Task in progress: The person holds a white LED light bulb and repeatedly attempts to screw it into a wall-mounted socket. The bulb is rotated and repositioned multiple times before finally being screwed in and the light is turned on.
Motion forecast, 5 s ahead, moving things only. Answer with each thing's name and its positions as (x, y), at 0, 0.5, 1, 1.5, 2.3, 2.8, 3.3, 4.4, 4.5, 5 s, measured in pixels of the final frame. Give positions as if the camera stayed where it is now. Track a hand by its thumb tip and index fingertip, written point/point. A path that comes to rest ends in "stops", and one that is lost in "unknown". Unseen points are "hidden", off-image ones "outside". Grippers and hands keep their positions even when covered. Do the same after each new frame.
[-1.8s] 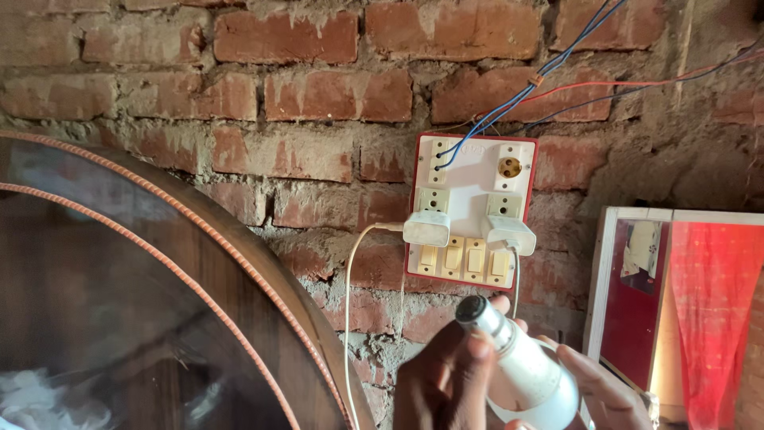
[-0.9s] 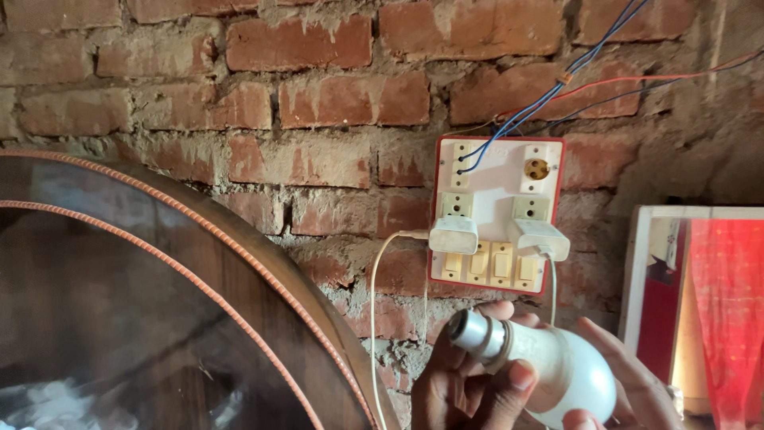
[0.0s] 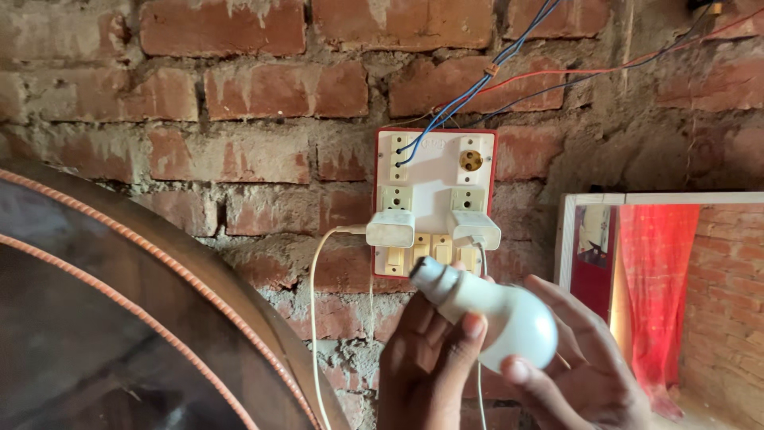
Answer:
white LED light bulb: (492, 314) (433, 230) (434, 216) (426, 182) (438, 165) (417, 172) (402, 213) (411, 259) (416, 256) (402, 274)
left hand: (476, 322)/(459, 271) (410, 224)/(421, 202) (428, 230)/(417, 193) (412, 202)/(411, 163) (420, 171)/(428, 147) (396, 174)/(410, 154) (390, 215)/(393, 177) (405, 271)/(395, 233) (398, 258)/(396, 229) (385, 280)/(393, 252)
right hand: (513, 365)/(540, 290) (455, 262)/(465, 208) (454, 246)/(464, 192) (431, 214)/(443, 154) (440, 209)/(463, 127) (412, 210)/(439, 138) (407, 239)/(436, 187) (400, 302)/(451, 245) (408, 299)/(457, 238) (457, 307)/(455, 271)

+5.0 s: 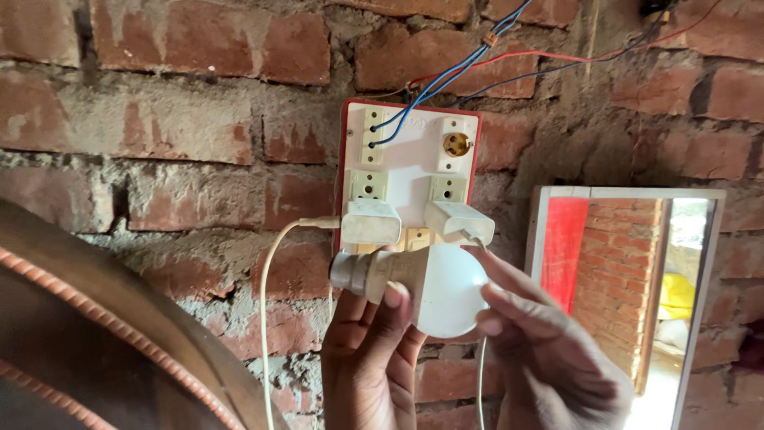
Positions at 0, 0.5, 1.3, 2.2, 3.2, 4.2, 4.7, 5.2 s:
white LED light bulb: (415, 285) (423, 291) (426, 293) (436, 249) (434, 253) (478, 249) (479, 258) (452, 261)
left hand: (397, 294)/(392, 255) (445, 317)/(413, 243) (424, 323)/(393, 256) (427, 254)/(398, 211) (449, 270)/(414, 217) (523, 356)/(502, 281) (455, 300)/(392, 214) (430, 273)/(405, 241)
right hand: (495, 325)/(487, 280) (498, 318)/(489, 269) (441, 354)/(466, 285) (465, 302)/(463, 240) (508, 267)/(446, 234) (542, 284)/(462, 277) (554, 277)/(472, 247) (482, 310)/(462, 245)

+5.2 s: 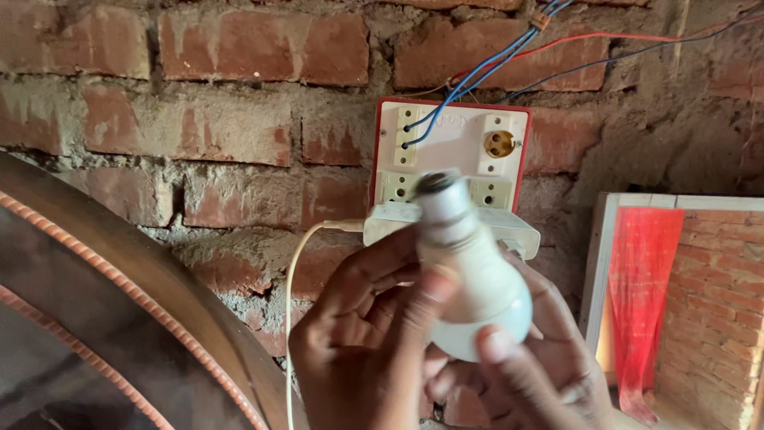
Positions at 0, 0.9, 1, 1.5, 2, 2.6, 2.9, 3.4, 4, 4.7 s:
white LED light bulb: (468, 272) (466, 284) (465, 274) (438, 259) (436, 274) (443, 282) (454, 307) (475, 323) (421, 302) (425, 284)
left hand: (437, 284)/(416, 247) (473, 355)/(413, 229) (467, 351)/(404, 228) (404, 281)/(428, 234) (414, 275)/(413, 234) (407, 284)/(380, 231) (425, 305)/(384, 220) (423, 340)/(392, 266) (426, 340)/(395, 273) (421, 303)/(410, 239)
right hand: (497, 333)/(487, 254) (525, 319)/(465, 287) (532, 306)/(487, 275) (490, 286)/(480, 220) (492, 311)/(459, 243) (475, 334)/(486, 253) (504, 341)/(477, 288) (504, 360)/(492, 287) (465, 364)/(444, 321) (458, 345)/(469, 273)

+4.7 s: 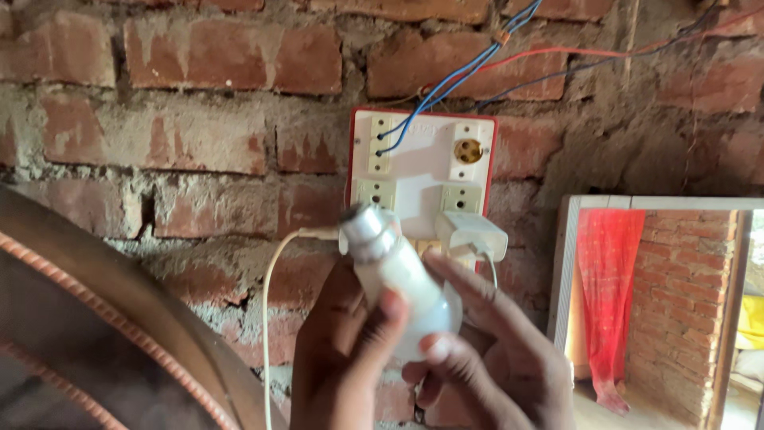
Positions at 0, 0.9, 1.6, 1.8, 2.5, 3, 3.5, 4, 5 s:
white LED light bulb: (401, 284) (350, 223) (309, 202) (289, 211) (338, 187) (346, 182) (384, 121) (359, 149) (403, 147)
left hand: (397, 301)/(386, 241) (333, 229)/(350, 181) (273, 179)/(314, 175) (255, 186)/(302, 188) (290, 185)/(334, 171) (332, 178)/(334, 149) (346, 86)/(357, 97) (349, 98)/(364, 92) (385, 113)/(396, 82)
right hand: (434, 341)/(443, 272) (376, 285)/(375, 160) (333, 276)/(313, 147) (313, 324)/(293, 154) (351, 295)/(378, 145) (344, 275)/(379, 142) (441, 143)/(403, 112) (449, 119)/(369, 140) (554, 75)/(370, 137)

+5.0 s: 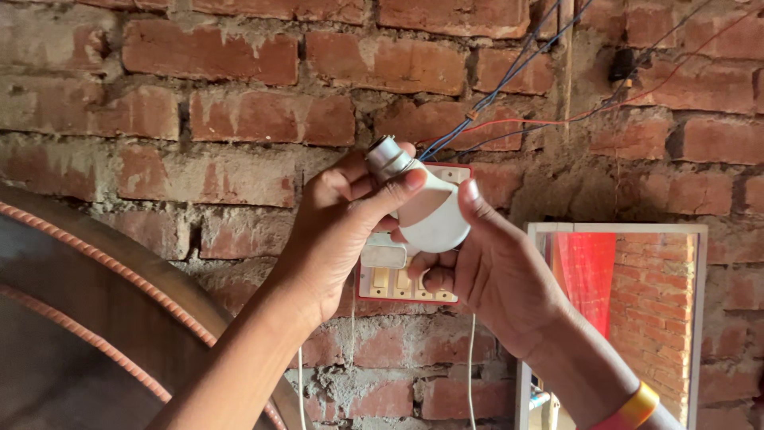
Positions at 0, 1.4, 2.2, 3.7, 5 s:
white LED light bulb: (420, 198) (461, 185) (432, 176) (441, 211) (475, 209)
left hand: (413, 185)/(412, 165) (459, 164)/(445, 131) (427, 148)/(408, 129) (430, 235)/(427, 189) (430, 227)/(428, 192)
right hand: (472, 181)/(405, 193) (513, 162)/(451, 186) (462, 168)/(436, 171) (464, 236)/(465, 175) (496, 241)/(495, 178)

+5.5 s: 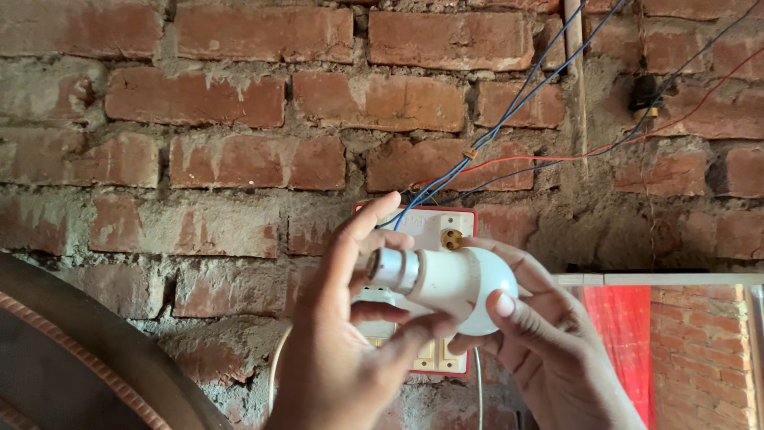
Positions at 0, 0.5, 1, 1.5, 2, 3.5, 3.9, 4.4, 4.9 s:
white LED light bulb: (448, 284) (448, 282) (497, 257) (505, 256) (512, 254) (485, 256) (480, 264) (500, 323) (456, 352)
left hand: (453, 325)/(395, 206) (447, 298)/(424, 254) (405, 292)/(412, 264) (424, 378)/(424, 328) (456, 387)/(404, 294) (449, 369)/(406, 298) (419, 375)/(419, 322) (453, 352)/(453, 296) (426, 367)/(430, 331)
right hand: (505, 296)/(469, 248) (487, 296)/(472, 241) (522, 275)/(521, 216) (513, 284)/(533, 226) (503, 287)/(526, 224) (478, 288)/(498, 226) (469, 303)/(498, 236) (527, 360)/(551, 293) (463, 427)/(504, 298)

